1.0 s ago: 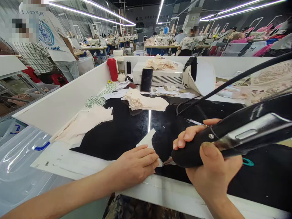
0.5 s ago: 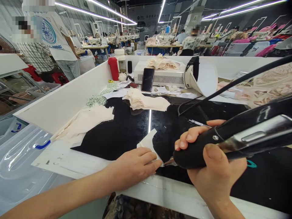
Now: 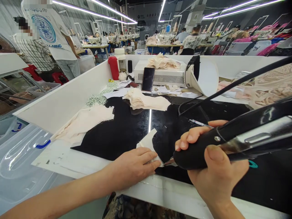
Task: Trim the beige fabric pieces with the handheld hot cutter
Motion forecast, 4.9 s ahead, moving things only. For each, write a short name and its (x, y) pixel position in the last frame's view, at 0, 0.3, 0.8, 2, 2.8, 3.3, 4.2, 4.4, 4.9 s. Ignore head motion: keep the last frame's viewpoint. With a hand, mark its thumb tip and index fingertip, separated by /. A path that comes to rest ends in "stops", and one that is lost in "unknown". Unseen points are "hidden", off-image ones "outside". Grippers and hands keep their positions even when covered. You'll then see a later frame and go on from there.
black handheld hot cutter: (238, 137) (236, 135) (223, 125) (223, 133) (220, 130) (215, 125) (214, 126) (212, 127) (209, 126)
beige fabric piece: (150, 146) (149, 148) (151, 152) (155, 167) (154, 168) (156, 175) (151, 176) (150, 175) (152, 177)
left hand: (157, 168)/(160, 163) (155, 168)/(160, 164) (155, 168)/(162, 164) (157, 172)/(156, 163) (155, 170)/(156, 164) (156, 172)/(157, 165) (149, 156)/(151, 155) (149, 158)/(152, 156) (148, 167)/(152, 159)
right hand: (203, 139)/(211, 126) (202, 134)/(210, 123) (186, 124)/(200, 117) (190, 133)/(203, 123) (189, 128)/(203, 118) (180, 124)/(196, 116) (182, 127)/(194, 119) (184, 127)/(196, 118) (178, 123)/(197, 115)

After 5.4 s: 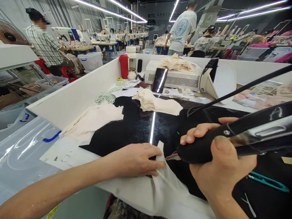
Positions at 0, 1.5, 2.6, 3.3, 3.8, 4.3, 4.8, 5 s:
black handheld hot cutter: (241, 134) outside stops
beige fabric piece: (162, 185) (141, 182) (164, 187) (169, 202) (164, 195) (160, 198) (157, 200) (156, 200)
teal thread snips: (265, 181) hidden (236, 181) (211, 189) (192, 181) (189, 192) stops
left hand: (159, 174)/(163, 166) (161, 163)/(158, 166) (191, 185)/(171, 169) (216, 214)/(176, 184) (190, 194)/(179, 187) (187, 201)/(177, 192) (184, 203)/(171, 195) (181, 197)/(172, 194)
right hand: (203, 128)/(222, 122) (212, 148)/(212, 131) (221, 173)/(208, 167) (180, 181)/(180, 184) (201, 182)/(180, 176) (191, 191)/(173, 185) (192, 191)/(172, 184) (193, 192)/(170, 185)

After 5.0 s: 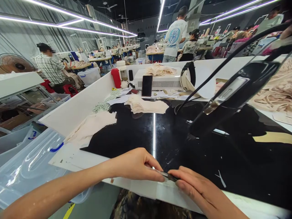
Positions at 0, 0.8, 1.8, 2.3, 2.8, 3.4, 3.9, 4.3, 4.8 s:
beige fabric piece: (148, 189) (146, 189) (146, 191) (146, 193) (159, 194) (160, 185) (141, 169) (140, 127) (146, 107)
teal thread snips: (170, 176) (167, 176) (167, 178) (167, 180) (193, 166) (219, 151) stops
left hand: (167, 182)/(163, 184) (164, 183)/(162, 183) (166, 184)/(161, 188) (165, 187)/(161, 191) (168, 205)/(162, 205) (172, 184)/(165, 185) (141, 155)/(137, 159) (132, 111)/(131, 118) (137, 102)/(140, 103)
right hand: (176, 175)/(163, 177) (171, 174)/(163, 179) (171, 180)/(160, 175) (169, 178)/(160, 179) unknown

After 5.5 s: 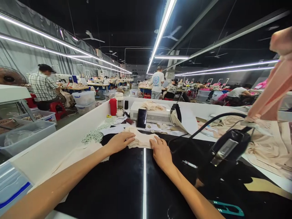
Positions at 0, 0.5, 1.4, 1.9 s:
left hand: (134, 138)/(136, 137) (145, 133)/(144, 129) (138, 140)/(137, 135) (136, 132)/(135, 125)
right hand: (149, 147)/(149, 140) (145, 163)/(139, 154) (145, 164)/(137, 158) (139, 163)/(137, 157)

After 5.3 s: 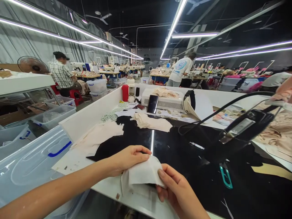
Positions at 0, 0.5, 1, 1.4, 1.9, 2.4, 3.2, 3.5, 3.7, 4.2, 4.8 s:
black handheld hot cutter: (237, 134) (237, 134) (237, 134) (237, 134) (237, 134) (236, 132) (195, 121) (193, 118) (193, 117) (190, 115) (188, 114)
beige fabric piece: (144, 172) (143, 172) (151, 177) (147, 154) (159, 171) (163, 178) (161, 179) (160, 179) (159, 179) stops
left hand: (155, 159)/(152, 157) (153, 157)/(153, 153) (154, 166)/(157, 154) (134, 160)/(131, 164) (160, 170)/(161, 170) (166, 182)/(166, 179) (178, 180)/(175, 176) (177, 178)/(174, 176) (173, 176)/(174, 174) (170, 176)/(173, 176) (170, 174)/(172, 174)

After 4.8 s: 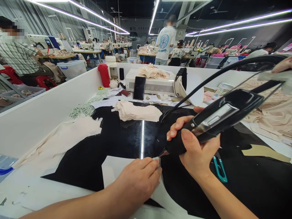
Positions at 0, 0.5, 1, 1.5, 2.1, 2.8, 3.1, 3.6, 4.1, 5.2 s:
beige fabric piece: (145, 180) (145, 179) (145, 179) (145, 180) (145, 179) (127, 159) stops
left hand: (159, 172)/(160, 169) (158, 173)/(159, 168) (161, 176)/(161, 169) (160, 173)/(160, 168) (160, 173)/(160, 167) (165, 181)/(164, 174) (166, 193)/(164, 179) (164, 191)/(163, 178) (165, 191)/(163, 177) (161, 181)/(159, 176)
right hand: (179, 127)/(192, 116) (179, 124)/(193, 115) (178, 127)/(194, 113) (175, 126)/(191, 112) (172, 126)/(187, 111) (212, 150)/(233, 128) (204, 145)/(224, 127) (204, 145)/(224, 126) (204, 145)/(224, 128) (211, 157)/(234, 135)

